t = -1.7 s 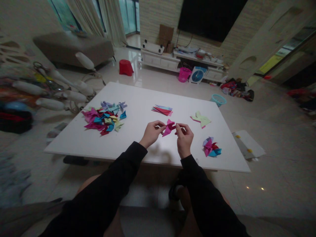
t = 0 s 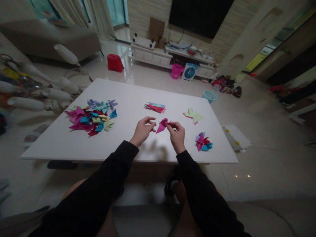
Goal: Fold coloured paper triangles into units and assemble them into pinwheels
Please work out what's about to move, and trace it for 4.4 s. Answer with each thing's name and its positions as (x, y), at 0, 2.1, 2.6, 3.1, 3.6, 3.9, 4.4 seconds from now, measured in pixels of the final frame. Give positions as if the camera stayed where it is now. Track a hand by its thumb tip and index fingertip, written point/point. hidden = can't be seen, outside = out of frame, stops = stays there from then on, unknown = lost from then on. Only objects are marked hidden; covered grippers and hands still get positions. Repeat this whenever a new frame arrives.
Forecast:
large magenta folded paper piece: (162, 125) (193, 136) stops
light green paper unit: (108, 125) (108, 125) (108, 125) (126, 130) (144, 135) (145, 137) (145, 139)
left hand: (157, 124)/(156, 120) (146, 130)/(150, 125) (137, 129)/(135, 125) (119, 129)/(116, 128) (146, 128)/(145, 135) (148, 124)/(144, 137) (150, 127)/(144, 139)
right hand: (167, 124)/(167, 125) (129, 134)/(125, 121) (134, 135)/(131, 123) (145, 133)/(140, 124) (150, 134)/(147, 134) (147, 138)/(145, 138) (147, 139)/(145, 139)

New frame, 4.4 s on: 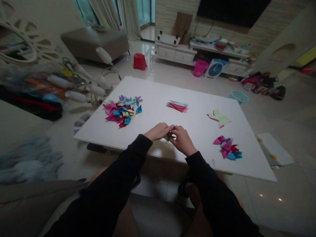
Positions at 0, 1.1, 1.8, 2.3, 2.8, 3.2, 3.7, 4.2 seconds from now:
blue paper unit: (127, 121) (127, 121) (127, 121) (141, 119) (155, 117) (178, 130) (176, 132) (174, 137)
left hand: (175, 125)/(168, 136) (168, 130)/(168, 130) (165, 130)/(166, 129) (138, 126)/(132, 124) (157, 126)/(158, 125) (171, 137)/(175, 137) (170, 133)/(173, 135) (166, 130)/(169, 130)
right hand: (170, 137)/(168, 137) (176, 134)/(174, 133) (173, 142)/(172, 141) (175, 141)/(175, 139) (178, 137)/(178, 136) (179, 131)/(177, 130) (178, 132)/(178, 134) (177, 137)/(177, 139)

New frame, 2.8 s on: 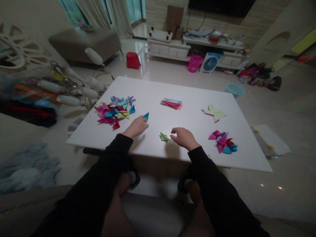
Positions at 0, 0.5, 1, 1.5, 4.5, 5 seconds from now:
blue paper unit: (146, 117) (170, 128) (168, 130) (167, 136) (172, 138) (172, 138)
yellow paper unit: (125, 114) (125, 114) (125, 114) (125, 114) hidden (165, 126)
left hand: (150, 126)/(151, 125) (164, 136)/(168, 135) (162, 132)/(166, 133) (158, 129)/(161, 129) unknown
right hand: (171, 135)/(171, 134) (172, 129)/(170, 128) (172, 130)/(172, 132) (171, 135)/(171, 137) (179, 132)/(179, 134) (177, 133)/(178, 135)

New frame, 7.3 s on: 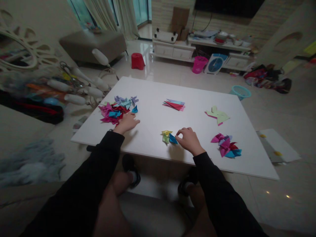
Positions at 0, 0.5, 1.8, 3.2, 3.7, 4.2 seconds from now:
light green paper unit: (148, 118) (170, 119) (174, 133) (174, 135) stops
right hand: (176, 135)/(177, 137) (177, 122)/(176, 119) (178, 132)/(178, 131) stops

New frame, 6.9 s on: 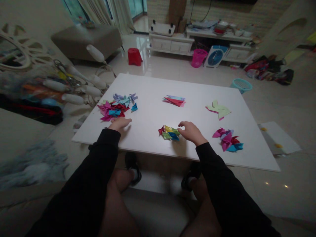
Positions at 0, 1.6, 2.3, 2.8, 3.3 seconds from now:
small magenta paper unit: hidden hidden hidden (166, 124) (173, 128)

